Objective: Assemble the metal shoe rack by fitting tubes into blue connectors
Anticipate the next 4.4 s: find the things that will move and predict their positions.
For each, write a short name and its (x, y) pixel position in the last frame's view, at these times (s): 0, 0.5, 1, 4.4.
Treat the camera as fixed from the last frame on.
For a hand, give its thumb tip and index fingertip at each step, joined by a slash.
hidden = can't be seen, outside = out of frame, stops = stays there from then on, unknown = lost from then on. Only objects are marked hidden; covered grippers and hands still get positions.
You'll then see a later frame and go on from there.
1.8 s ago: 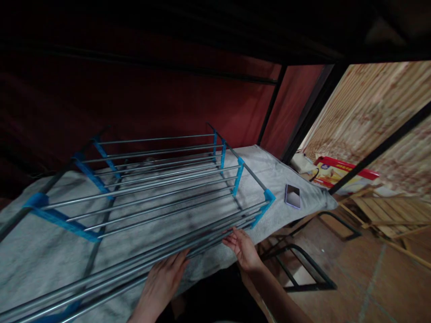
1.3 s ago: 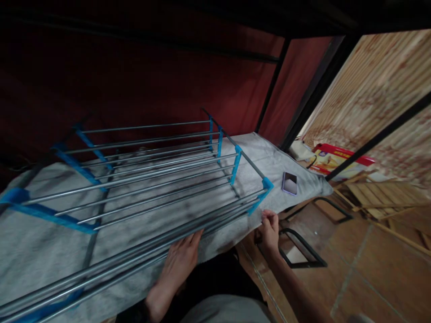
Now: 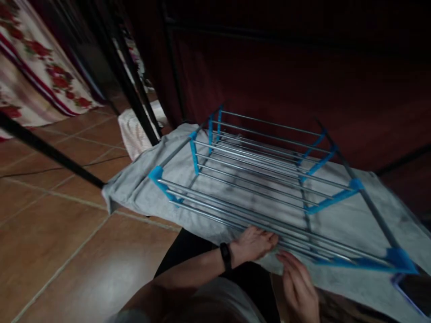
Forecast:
bunch of silver metal tubes: hidden (243, 229) (235, 225) (236, 219)
right hand: (285, 274)/(280, 257) (203, 223)/(196, 207) (187, 213)/(185, 213) (192, 209)/(191, 208)

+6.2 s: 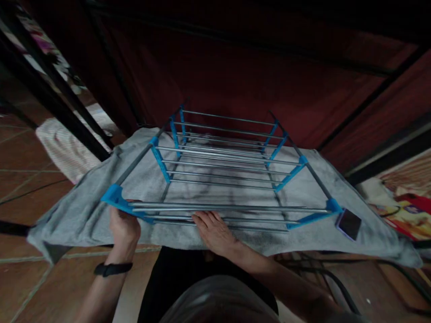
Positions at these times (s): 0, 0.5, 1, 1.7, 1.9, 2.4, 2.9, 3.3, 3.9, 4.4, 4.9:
bunch of silver metal tubes: (217, 218) (230, 220) (226, 214) (218, 216) (217, 217) (217, 218) (216, 218) (216, 218) (215, 217) (216, 215) (212, 217)
right hand: (200, 229)/(192, 217) (222, 240)/(209, 232) (211, 211)/(203, 204) (219, 211)/(204, 204) (217, 210)/(204, 203) (215, 211)/(203, 204) (215, 211)/(202, 203) (215, 211)/(202, 203) (214, 211)/(202, 203) stops

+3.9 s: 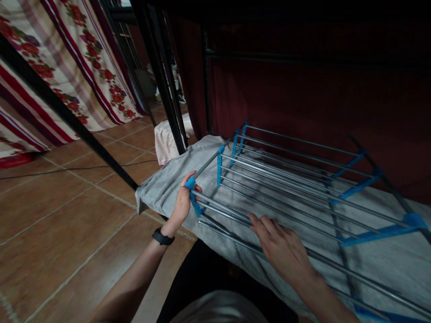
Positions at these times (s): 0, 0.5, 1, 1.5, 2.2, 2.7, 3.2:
left hand: (183, 186)/(195, 173) (187, 187)/(192, 172) (195, 191)/(194, 177) (194, 192)/(195, 178) (194, 181)/(197, 172) stops
right hand: (260, 231)/(250, 218) (259, 230)/(250, 218) (257, 231)/(251, 218) (258, 230)/(251, 220) (267, 234)/(265, 226) (266, 233)/(263, 228) (267, 233)/(264, 231)

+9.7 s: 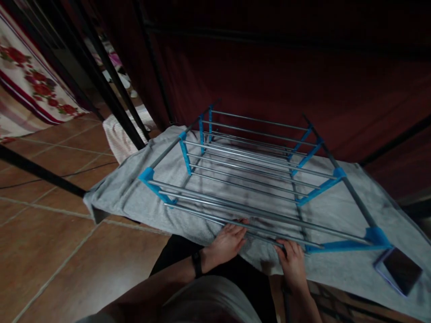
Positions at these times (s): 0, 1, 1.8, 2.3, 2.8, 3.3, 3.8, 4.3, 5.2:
bunch of silver metal tubes: (232, 224) (237, 220) (233, 215) (228, 220) stops
left hand: (243, 241)/(251, 229) (237, 213)/(239, 216) (235, 225)/(233, 222) unknown
right hand: (275, 248)/(277, 243) (301, 239)/(299, 236) (227, 219)/(219, 215) (198, 217)/(192, 207) (193, 215)/(190, 208) (196, 213)/(187, 205) (189, 212)/(189, 211) (191, 211)/(188, 208) (199, 214)/(200, 212)

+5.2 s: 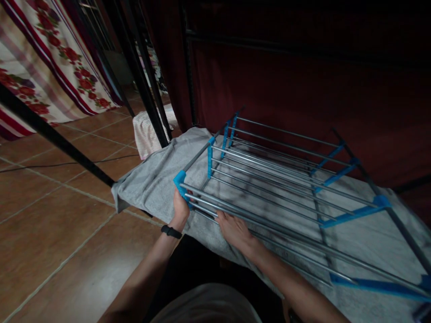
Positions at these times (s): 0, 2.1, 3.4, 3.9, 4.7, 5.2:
metal shoe rack with blue connectors: (261, 182) (278, 181) stops
bunch of silver metal tubes: (249, 231) (255, 231) (262, 229) (263, 229) (268, 233) (267, 232)
left hand: (178, 182)/(185, 194) (219, 230)/(224, 228) (319, 252)/(320, 247) (320, 252)/(323, 246) stops
right hand: (218, 220)/(218, 218) (340, 306)/(337, 293) outside/(387, 264) outside/(387, 267) outside/(379, 266) outside/(376, 266)

